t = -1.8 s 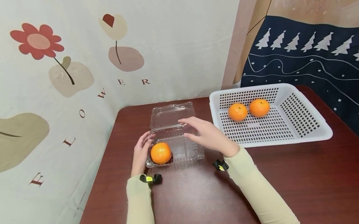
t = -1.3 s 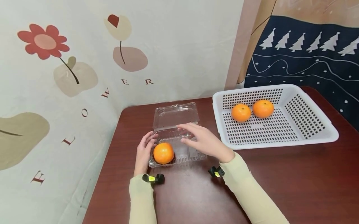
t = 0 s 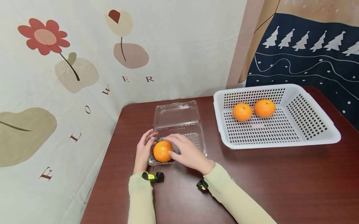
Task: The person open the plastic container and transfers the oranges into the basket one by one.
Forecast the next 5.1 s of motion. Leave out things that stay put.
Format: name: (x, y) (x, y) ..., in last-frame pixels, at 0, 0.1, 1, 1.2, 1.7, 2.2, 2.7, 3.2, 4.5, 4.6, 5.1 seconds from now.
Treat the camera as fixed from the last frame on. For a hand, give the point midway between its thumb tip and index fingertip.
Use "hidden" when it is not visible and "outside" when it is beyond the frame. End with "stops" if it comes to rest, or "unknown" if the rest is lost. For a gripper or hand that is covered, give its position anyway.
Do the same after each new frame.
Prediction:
right hand: (161, 146) (160, 148) (159, 154) (160, 154) (159, 152) (155, 152) stops

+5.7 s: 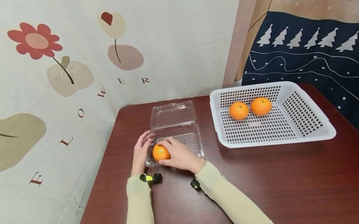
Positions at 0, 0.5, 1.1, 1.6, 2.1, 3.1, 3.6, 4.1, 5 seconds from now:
orange: (162, 153) (163, 150) (163, 148) (164, 145) (168, 140) (175, 133) (178, 129) (182, 127) (187, 125)
right hand: (153, 154) (154, 151) (154, 149) (155, 147) (159, 142) (166, 135) (170, 131) (173, 128) (179, 124)

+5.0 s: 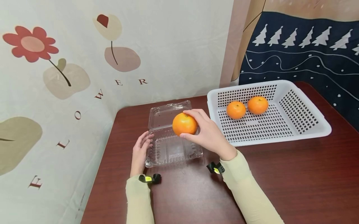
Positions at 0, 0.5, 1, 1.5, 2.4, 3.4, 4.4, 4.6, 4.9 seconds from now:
orange: (185, 125) (190, 125) (197, 121) (205, 121) (217, 118) (234, 110) (239, 104) (240, 104) (244, 102)
right hand: (177, 125) (182, 125) (190, 122) (197, 121) (207, 118) (226, 111) (230, 104) (231, 102) (234, 102)

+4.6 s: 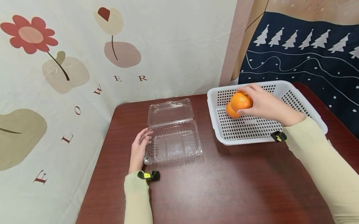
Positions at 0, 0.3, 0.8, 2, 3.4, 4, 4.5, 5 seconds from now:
orange: (241, 103) (245, 101) (245, 104) (249, 113) (249, 115) (248, 117) stops
right hand: (232, 101) (235, 101) (238, 105) (242, 115) (243, 115) (241, 117) stops

